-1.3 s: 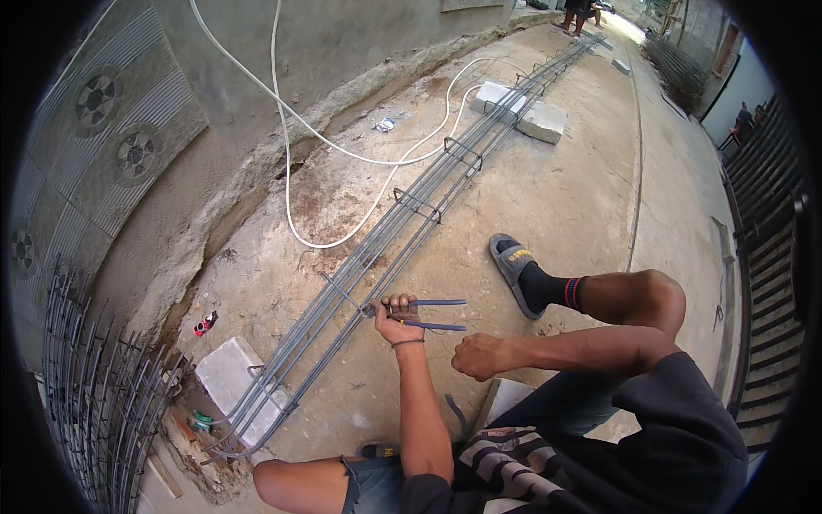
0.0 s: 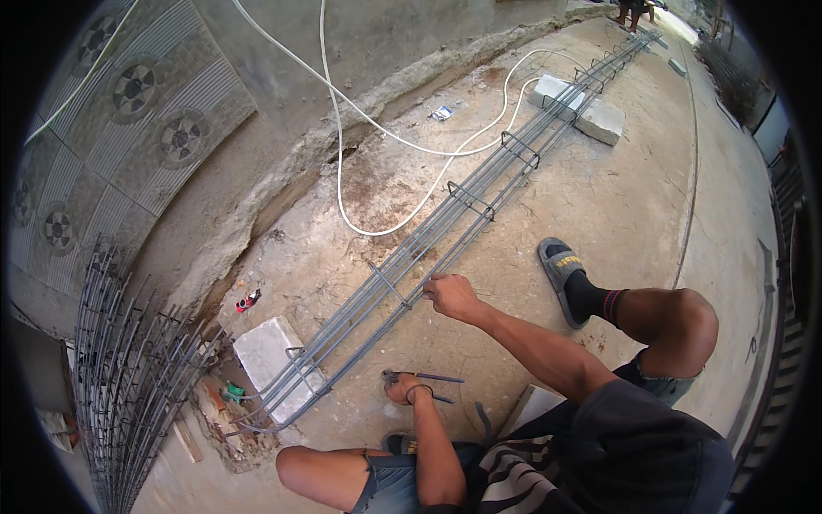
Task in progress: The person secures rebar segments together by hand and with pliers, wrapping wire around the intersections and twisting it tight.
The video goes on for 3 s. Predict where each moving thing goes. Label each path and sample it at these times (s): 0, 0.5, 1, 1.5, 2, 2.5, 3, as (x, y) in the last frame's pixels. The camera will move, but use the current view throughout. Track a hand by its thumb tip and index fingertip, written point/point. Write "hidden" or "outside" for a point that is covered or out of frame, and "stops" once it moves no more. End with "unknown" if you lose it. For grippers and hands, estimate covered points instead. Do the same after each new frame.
thin piece of tie wire: (423, 288) (421, 297) (420, 313) (411, 308) (413, 298) (426, 304) (420, 318)
left hand: (400, 377)/(403, 379) (418, 307)/(418, 304) (412, 306)/(417, 305) (399, 304)/(406, 301) (408, 295)/(418, 292) (422, 302)/(431, 302) (416, 318)/(424, 315)
right hand: (430, 294)/(431, 292) (425, 293)/(429, 291) (428, 321)/(423, 318) (419, 316)/(418, 310) (423, 300)/(425, 297) (432, 309)/(433, 305) (428, 328)/(427, 323)

